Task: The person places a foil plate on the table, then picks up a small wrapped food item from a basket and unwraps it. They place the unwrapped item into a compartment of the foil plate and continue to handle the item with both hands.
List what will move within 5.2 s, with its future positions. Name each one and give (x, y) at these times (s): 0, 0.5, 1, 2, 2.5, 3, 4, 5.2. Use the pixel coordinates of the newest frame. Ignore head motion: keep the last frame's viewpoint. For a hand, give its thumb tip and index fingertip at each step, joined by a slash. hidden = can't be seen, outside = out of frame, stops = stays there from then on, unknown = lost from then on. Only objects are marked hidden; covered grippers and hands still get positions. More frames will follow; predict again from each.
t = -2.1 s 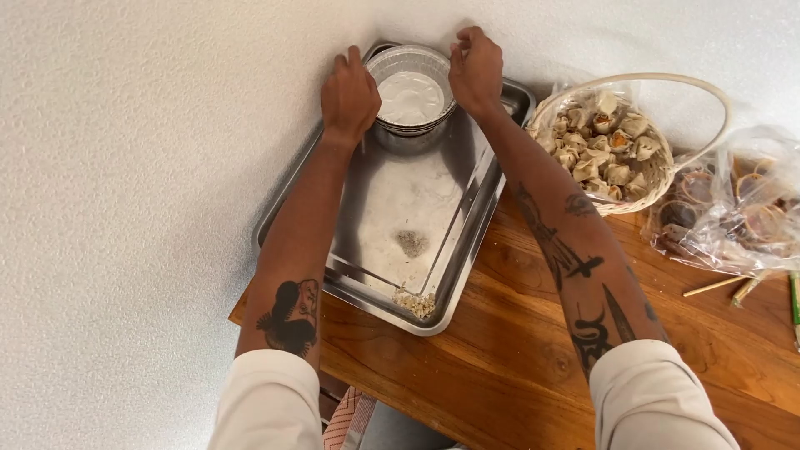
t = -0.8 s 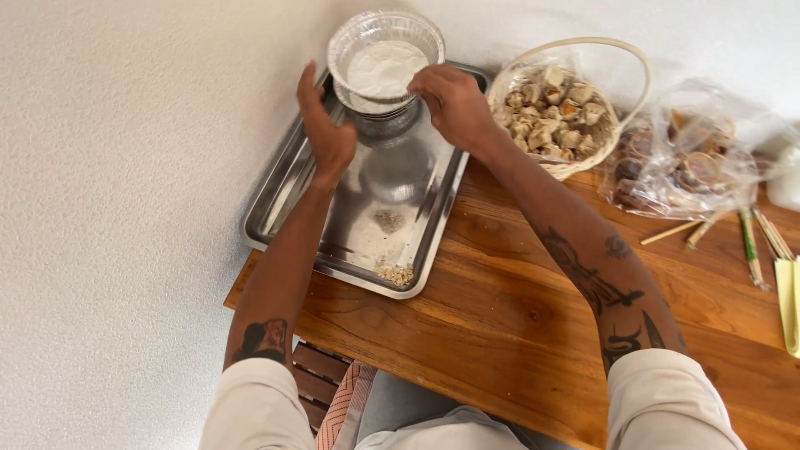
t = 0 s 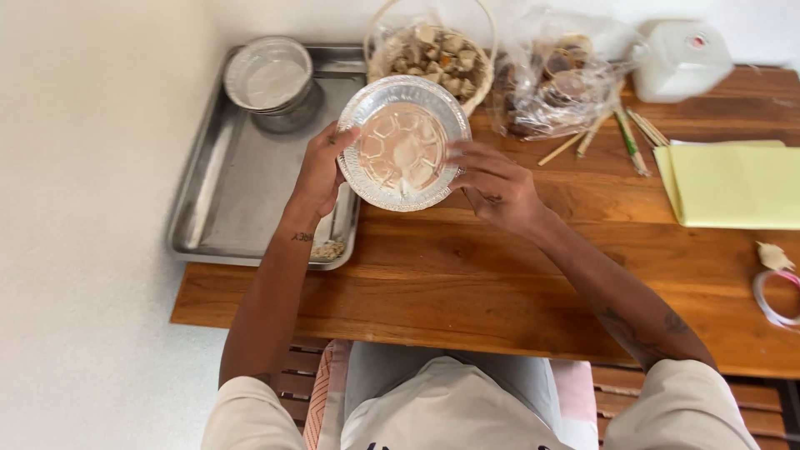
round foil plate: (404, 143) (276, 183) (260, 208) (475, 195) stops
left hand: (355, 132)/(361, 122) (251, 201)/(234, 165) (235, 235)/(189, 159) (441, 188)/(438, 181) (440, 186)/(443, 152) (427, 177)/(434, 154) (419, 181)/(415, 149) (412, 168)/(408, 142)
right hand: (460, 174)/(447, 188) (323, 177)/(295, 148) (301, 206)/(277, 130) (513, 169)/(510, 172) (473, 235)/(450, 197) (471, 234)/(443, 203) (465, 218)/(455, 200) (369, 198)/(338, 188)

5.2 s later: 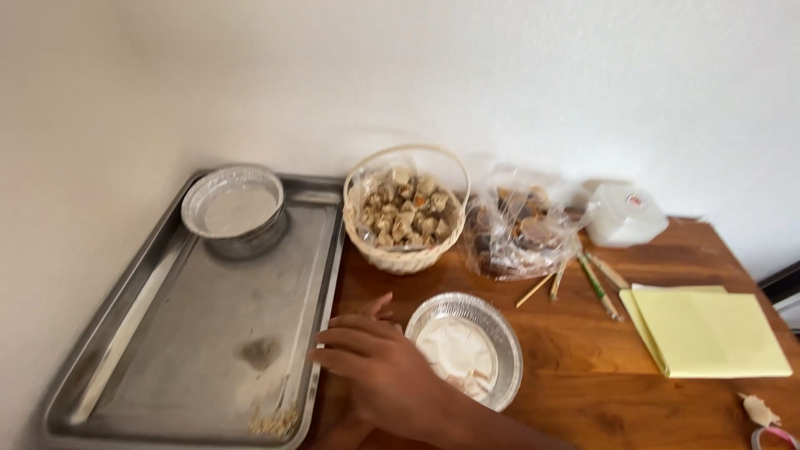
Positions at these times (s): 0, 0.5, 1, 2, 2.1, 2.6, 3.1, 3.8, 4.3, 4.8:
round foil plate: (462, 352) (468, 352) (456, 352) (446, 351) (446, 350) (451, 359) (452, 348) (448, 347) (454, 341) (457, 338)
left hand: (397, 322)/(390, 289) (459, 335)/(462, 304) (457, 345)/(453, 306) (450, 334)/(454, 290) (446, 336)/(449, 293) (448, 349)/(454, 305) (453, 339)/(457, 296) (401, 315)/(402, 294) (411, 315)/(413, 294) (412, 317)/(412, 294)
right hand: (349, 368)/(311, 357) (461, 356)/(489, 306) (440, 361)/(459, 307) (431, 353)/(463, 305) (429, 353)/(461, 306) (430, 357)/(454, 311) (437, 356)/(460, 306) (498, 328)/(497, 318) (504, 327)/(502, 315) (502, 346)/(516, 296)

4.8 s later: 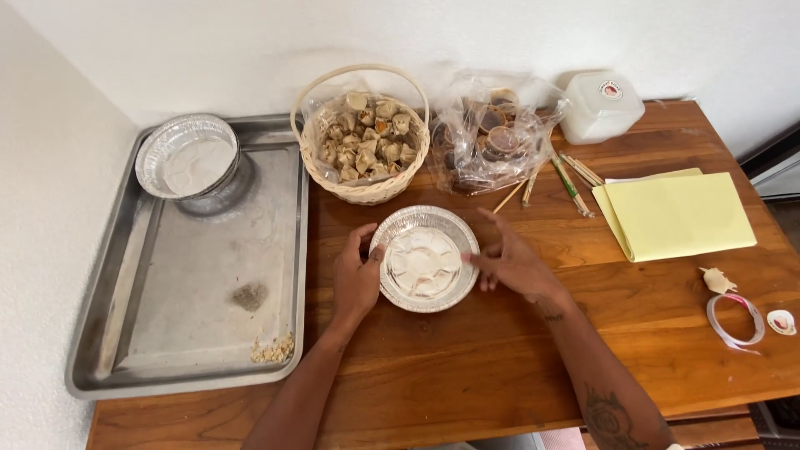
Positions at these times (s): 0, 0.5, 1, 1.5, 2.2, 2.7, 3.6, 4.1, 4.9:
round foil plate: (424, 259) (425, 262) (433, 256) (446, 275) (437, 342) (439, 346) (448, 338) stops
left hand: (378, 246)/(377, 224) (373, 241)/(376, 218) (380, 243)/(383, 228) (391, 255)/(398, 242) (423, 285)/(426, 282) (422, 286)/(419, 285) (421, 278)/(417, 279) (418, 281)/(413, 283) (424, 284)/(416, 285)
right hand: (466, 260)/(481, 210) (469, 268)/(474, 221) (480, 240)/(480, 228) (475, 233)/(492, 242) (444, 281)/(440, 278) (446, 284)/(445, 280) (447, 276)/(447, 273) (438, 275)/(443, 273) (437, 276)/(444, 275)

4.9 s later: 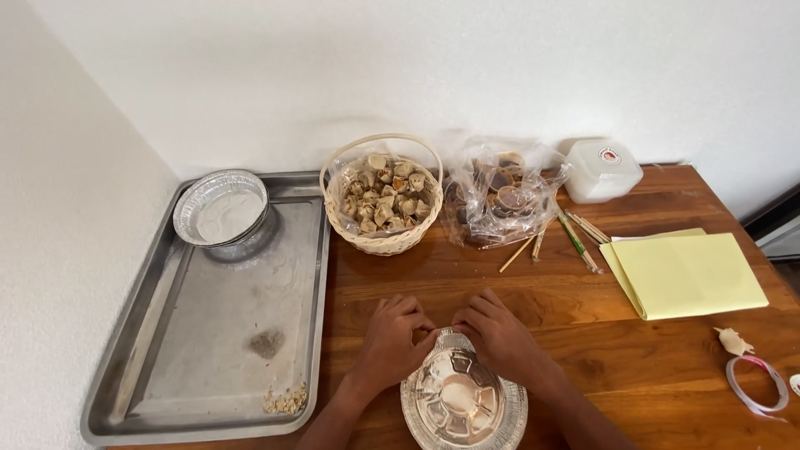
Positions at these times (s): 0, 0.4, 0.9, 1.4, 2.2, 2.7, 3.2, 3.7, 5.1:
round foil plate: (462, 395) (462, 386) (456, 388) (461, 390) (458, 398) (461, 400) (466, 391) (455, 385) (445, 312)
left hand: (439, 333)/(430, 334) (446, 332)/(435, 333) (441, 332)/(431, 334) (441, 332)/(433, 330) (442, 336)/(432, 335) (443, 335)/(432, 337) (438, 331)/(432, 331) (432, 323)/(425, 323) (430, 259)/(429, 261)
right hand: (452, 325)/(459, 325) (445, 331)/(451, 328) (444, 328)/(453, 329) (445, 326)/(455, 328) (452, 334)/(453, 330) (446, 335)/(456, 332) (453, 322)/(460, 324) (439, 319)/(449, 321) (446, 258)/(451, 259)

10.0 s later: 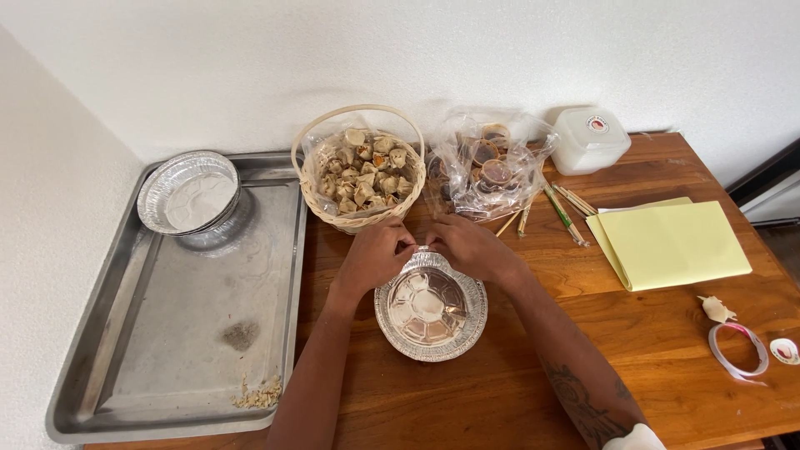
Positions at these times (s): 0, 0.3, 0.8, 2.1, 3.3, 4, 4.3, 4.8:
round foil plate: (430, 306) (431, 308) (431, 308) (442, 309) (442, 304) (446, 300) stops

